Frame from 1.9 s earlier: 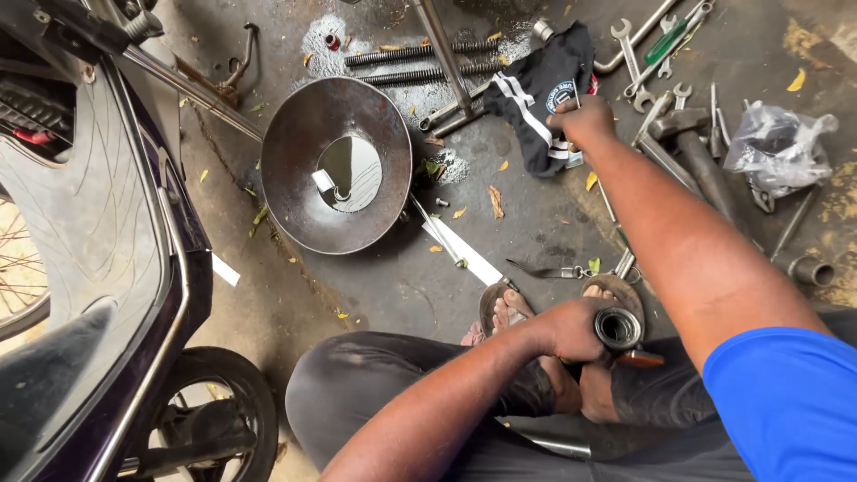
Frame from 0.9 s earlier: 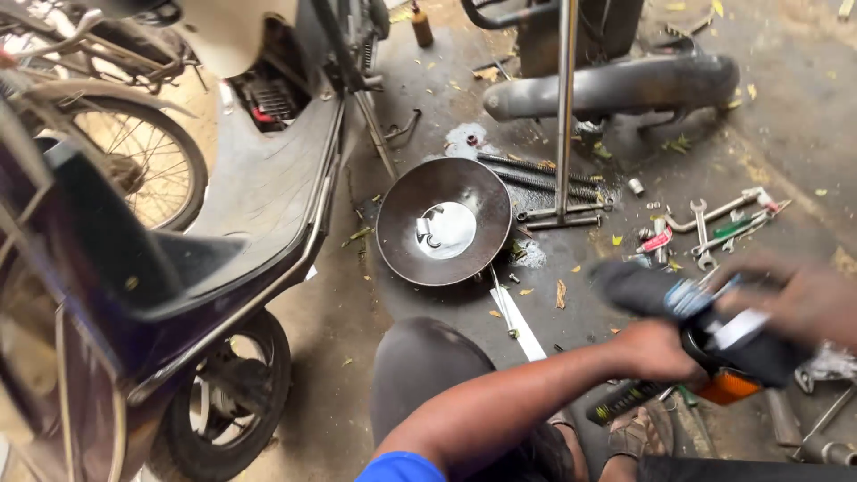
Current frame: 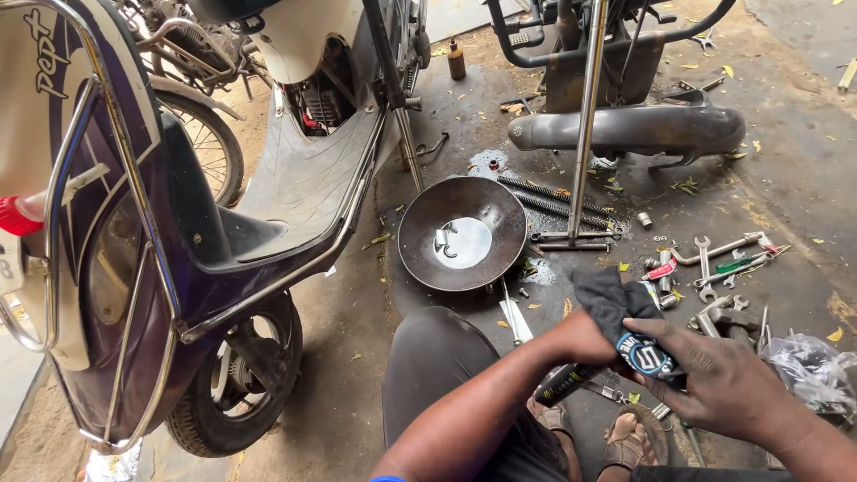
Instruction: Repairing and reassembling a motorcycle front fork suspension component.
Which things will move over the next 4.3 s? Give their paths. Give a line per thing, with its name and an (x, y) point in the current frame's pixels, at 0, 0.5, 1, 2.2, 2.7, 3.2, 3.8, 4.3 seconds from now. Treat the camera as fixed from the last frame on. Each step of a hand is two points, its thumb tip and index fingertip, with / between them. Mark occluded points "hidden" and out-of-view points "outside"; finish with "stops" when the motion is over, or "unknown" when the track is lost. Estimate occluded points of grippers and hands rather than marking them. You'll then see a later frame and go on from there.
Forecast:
black fork leg with orange reflector: (589, 368) (605, 352) hidden (551, 323) (643, 396) (650, 428) (645, 419) (620, 397)
black cloth with round logo: (627, 324) (628, 310) (608, 303) (624, 323) (715, 353) (686, 367) (673, 367) (561, 328)
left hand: (632, 372)/(648, 339) (639, 333)/(604, 328) (638, 339)/(623, 316) (627, 345)/(621, 297) (643, 430)/(664, 399) (637, 469)/(677, 436) (636, 459)/(678, 424) (629, 421)/(648, 392)
right hand: (635, 383)/(626, 312) (643, 356)/(631, 298) (634, 370)/(635, 302) (651, 366)/(666, 320) (749, 364)/(756, 319) (710, 379)/(716, 338) (686, 381)/(694, 339) (688, 368)/(681, 337)

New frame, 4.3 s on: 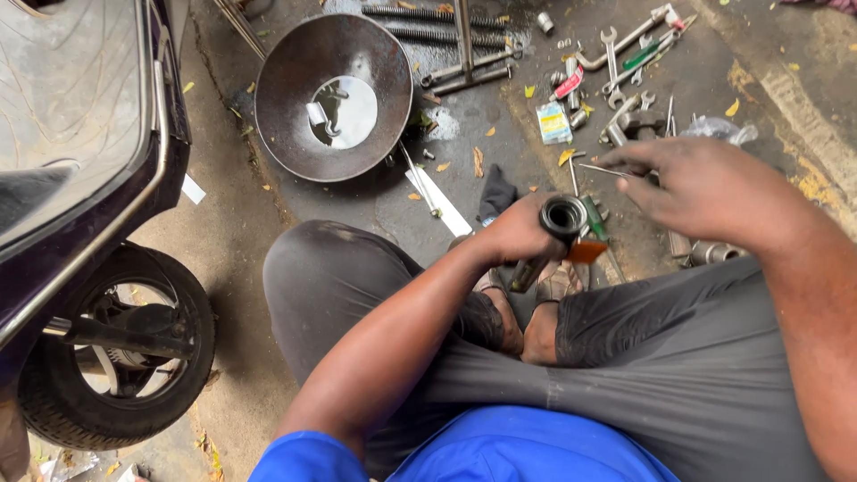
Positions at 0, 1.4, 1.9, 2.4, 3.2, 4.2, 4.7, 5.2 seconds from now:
black fork leg with orange reflector: (552, 234) (531, 238) (526, 246) (532, 230) (519, 214) (520, 236) (511, 238) (510, 240)
small green screwdriver: (619, 173) (575, 191) (559, 184) (550, 176) (544, 163) (547, 180) (544, 178) (543, 174)
shiny steel pipe: (617, 137) (617, 137) (617, 137) (617, 137) (583, 142) (610, 114) (573, 149) (553, 160)
left hand: (563, 256)/(579, 221) (543, 242)/(552, 195) (553, 204)/(558, 178) (559, 194)/(555, 181) (550, 179)/(556, 160) (552, 196)/(558, 173) (547, 194)/(551, 176) (547, 191)/(552, 170)
right hand: (615, 189)/(607, 155) (569, 202)/(579, 185) (547, 191)/(557, 162) (593, 125)/(597, 137) (615, 190)/(633, 182) (661, 102)/(661, 111) (616, 213)/(629, 167) (599, 225)/(609, 180)

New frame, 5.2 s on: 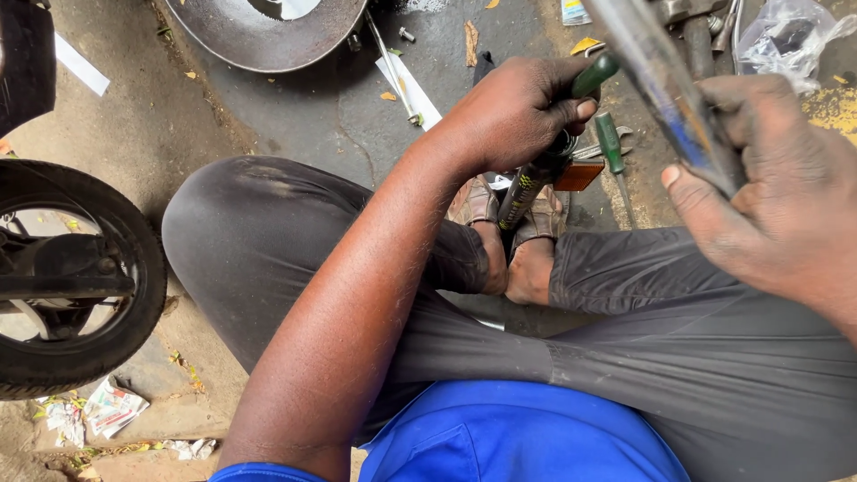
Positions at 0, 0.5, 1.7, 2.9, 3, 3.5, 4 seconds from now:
black fork leg with orange reflector: (533, 178) (530, 180) (522, 180) (521, 183) (522, 186) (524, 182) (518, 190)
small green screwdriver: (589, 80) (590, 82) (581, 64) (582, 66) (585, 70) (592, 65) (580, 72)
shiny steel pipe: (663, 83) (667, 94) (680, 97) (651, 104) (655, 107) (690, 107) (644, 121)
left hand: (593, 108)/(602, 74) (592, 107)/(597, 85) (585, 92)/(579, 89) (588, 93)/(580, 93) (588, 94)/(581, 91) (593, 95)/(584, 92) (584, 97)/(577, 89)
right hand: (674, 169)/(707, 100) (687, 172)/(713, 65) (684, 165)/(710, 50) (686, 157)/(706, 53) (689, 159)/(708, 46) (712, 160)/(724, 103) (691, 158)/(709, 70)

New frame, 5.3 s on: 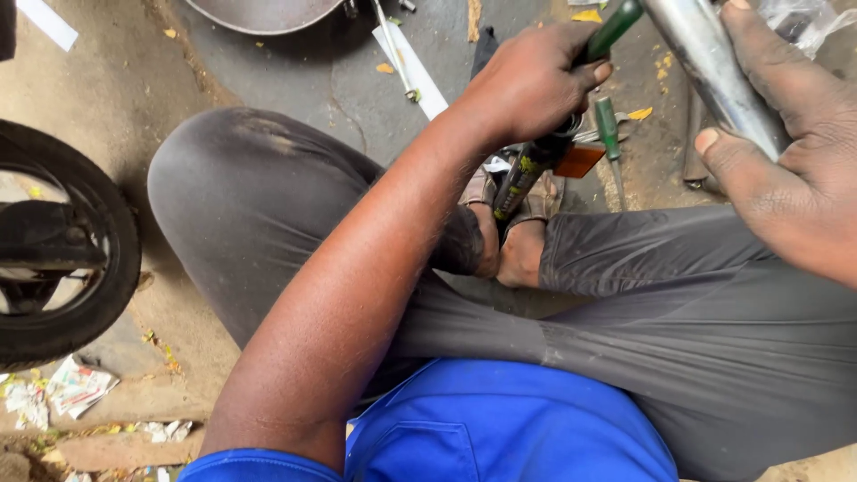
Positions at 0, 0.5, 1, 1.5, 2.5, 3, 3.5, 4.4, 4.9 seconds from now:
black fork leg with orange reflector: (532, 163) (536, 166) (538, 166) (540, 167) (555, 153) (563, 145) (586, 147) (590, 150) (594, 148)
small green screwdriver: (607, 37) (620, 39) (618, 33) (621, 38) (591, 4) (628, 2) (756, 80) (662, 102) (631, 98)
shiny steel pipe: (716, 70) (818, 70) (743, 75) (823, 67) (643, 97) (678, 34) stops
left hand: (613, 67)/(603, 64) (618, 67)/(606, 61) (622, 67)/(610, 62) (622, 65)/(607, 63) (616, 14)/(609, 48) (641, 50)/(629, 56) (579, 190)/(591, 129) (569, 188)/(591, 126) (570, 185)/(592, 123)
right hand: (718, 139)/(747, 14) (719, 142)/(742, 25) (735, 139)/(768, 16) (758, 140)/(760, 159) (672, 131)/(670, 107) (634, 26)/outside (777, 93)/(758, 69) (694, 108)/(674, 74) (681, 136)/(660, 87)

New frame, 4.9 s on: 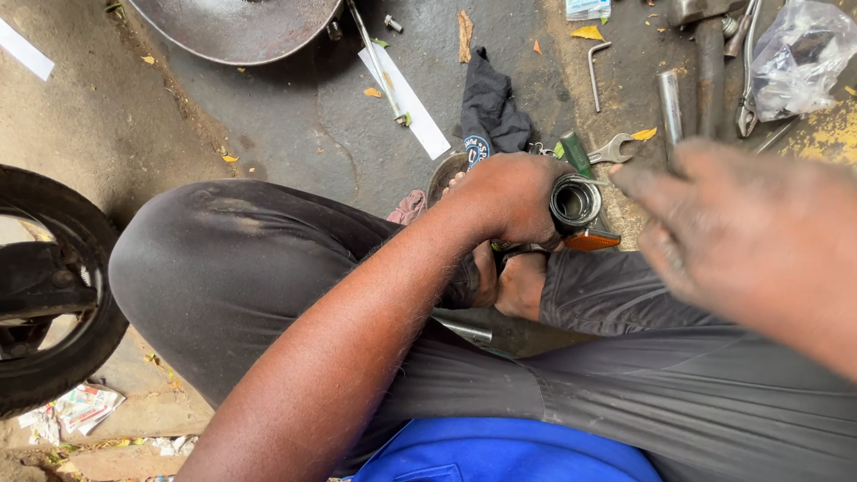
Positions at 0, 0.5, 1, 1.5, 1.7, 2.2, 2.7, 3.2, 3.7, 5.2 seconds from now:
black fork leg with orange reflector: (572, 208) (575, 206) (587, 206) (582, 197) (584, 203) (585, 201) (590, 187) (549, 209) (558, 206) (551, 207)
small green screwdriver: (600, 183) (609, 199) (620, 203) (599, 183) (600, 190) (605, 184) (608, 166) (671, 133) (605, 114) (622, 43)
large green screwdriver: (578, 157) (578, 157) (578, 157) (578, 157) (578, 157) (578, 157) (578, 157) (578, 157) (578, 157) outside
left hand: (548, 249)/(570, 178) (573, 268)/(564, 193) (585, 267)/(564, 204) (578, 255)/(560, 204) (581, 257)/(563, 202) (583, 257)/(560, 203) (584, 246)/(555, 199) (546, 245)/(555, 191) (547, 243)/(557, 183) (547, 227)/(575, 186)
right hand: (653, 226)/(629, 175) (645, 249)/(625, 198) (664, 262)/(625, 197) (656, 236)/(624, 182) (654, 232)/(626, 184) (635, 198)/(629, 179) (638, 193)/(628, 165) (703, 143)/(703, 124) (631, 118)/(626, 109) outside

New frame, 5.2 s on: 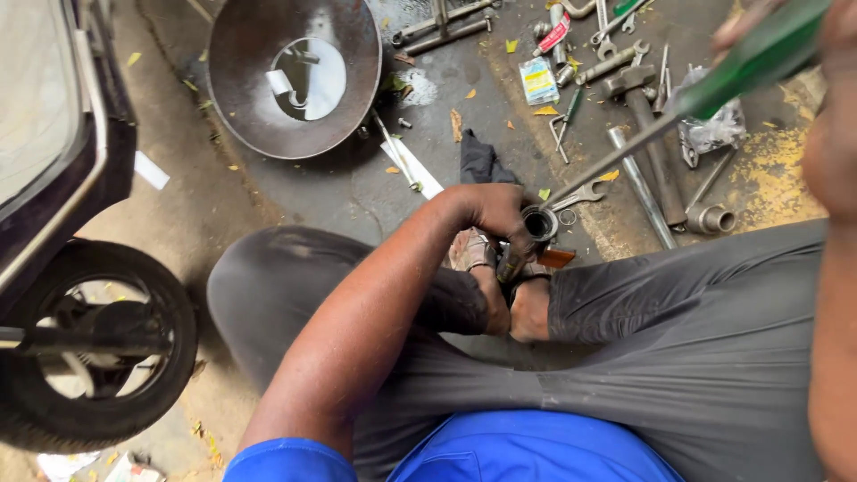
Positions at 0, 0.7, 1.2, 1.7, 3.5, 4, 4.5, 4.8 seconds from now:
black fork leg with orange reflector: (526, 241) (519, 253) (516, 256) (521, 251) (518, 254) stops
large green screwdriver: (690, 107) (629, 147) (615, 129) (547, 106) (607, 102) (596, 100) (594, 113) (582, 103)
left hand: (523, 255)/(545, 224) (604, 220)/(596, 202) (598, 202)/(576, 208) (583, 174)/(567, 200) (579, 181)/(553, 201) (582, 182)/(564, 198) (574, 186)/(548, 200) (571, 183)/(549, 200)
right hand: (830, 38)/(729, 66) (614, 171)/(710, 88) (581, 165)/(663, 90) (612, 48)/(643, 40) outside unknown

